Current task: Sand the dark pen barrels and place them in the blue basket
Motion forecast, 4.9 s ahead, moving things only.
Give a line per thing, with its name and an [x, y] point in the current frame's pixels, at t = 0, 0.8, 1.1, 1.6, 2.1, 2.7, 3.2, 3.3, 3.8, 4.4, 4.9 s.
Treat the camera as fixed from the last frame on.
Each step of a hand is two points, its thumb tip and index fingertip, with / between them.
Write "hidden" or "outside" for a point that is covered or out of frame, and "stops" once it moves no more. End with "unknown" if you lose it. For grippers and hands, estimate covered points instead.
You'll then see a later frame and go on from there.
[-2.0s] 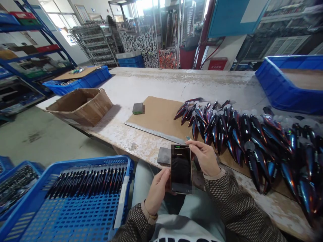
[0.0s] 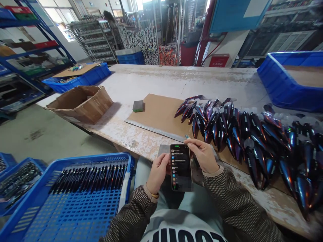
left hand: [172, 154]/[173, 160] [174, 155]/[173, 162] [171, 152]/[172, 160] [171, 149]/[172, 154] [173, 147]/[172, 154] [171, 154]/[172, 161] [178, 159]/[176, 160] [178, 159]/[176, 160] [171, 156]/[173, 163] [170, 155]/[173, 160] [172, 147]/[173, 151]

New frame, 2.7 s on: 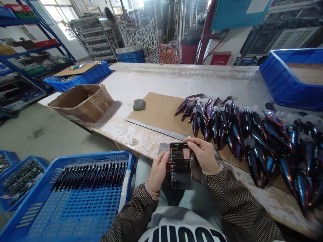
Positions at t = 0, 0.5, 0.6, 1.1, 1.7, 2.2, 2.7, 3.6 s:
left hand: [171, 152]/[172, 159] [178, 157]/[176, 158] [178, 157]/[176, 158] [171, 154]/[173, 161] [170, 152]/[173, 158] [172, 145]/[173, 149] [172, 146]/[174, 151] [172, 147]/[173, 154]

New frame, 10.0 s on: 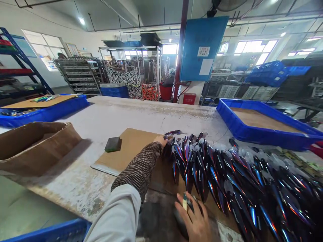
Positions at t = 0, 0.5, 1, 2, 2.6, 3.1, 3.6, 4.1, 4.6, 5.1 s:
grey-green sanding sponge: [181, 218] hidden hidden [178, 218] [150, 211] [146, 209] [138, 218] [135, 219] [130, 228] [137, 216]
small taped tool with teal tip: [185, 203] [183, 205] [183, 202] [185, 195] [158, 188] [153, 187] [145, 193] [144, 195] [138, 204] [142, 197]
left hand: [167, 141]/[164, 140] [172, 133]/[169, 130] [172, 132]/[170, 129] outside outside outside outside outside outside outside
right hand: [181, 222]/[176, 204] [179, 206]/[174, 202] unknown

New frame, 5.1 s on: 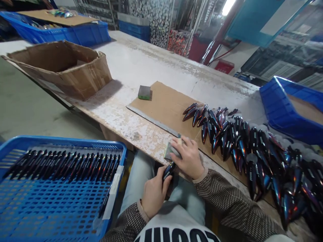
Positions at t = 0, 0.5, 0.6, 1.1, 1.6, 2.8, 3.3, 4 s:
grey-green sanding sponge: [173, 151] [179, 155] [182, 163] [181, 159] [179, 144] [172, 153] [181, 143] [182, 144]
small taped tool with teal tip: [179, 140] [184, 143] [189, 151] [188, 146] [184, 132] [179, 137] [188, 130] [190, 131]
left hand: [168, 177]/[168, 170] [169, 177]/[168, 173] [169, 178]/[168, 175] [170, 179]/[169, 177] [170, 179]/[169, 179] [168, 165]/[177, 176] [169, 164]/[177, 177] [171, 164]/[174, 176]
right hand: [176, 153]/[175, 146] [178, 155]/[177, 149] [177, 158]/[177, 152] [177, 153]/[177, 149] [177, 147]/[178, 145] [171, 145]/[174, 142] [173, 143]/[177, 140] [176, 144]/[180, 141]

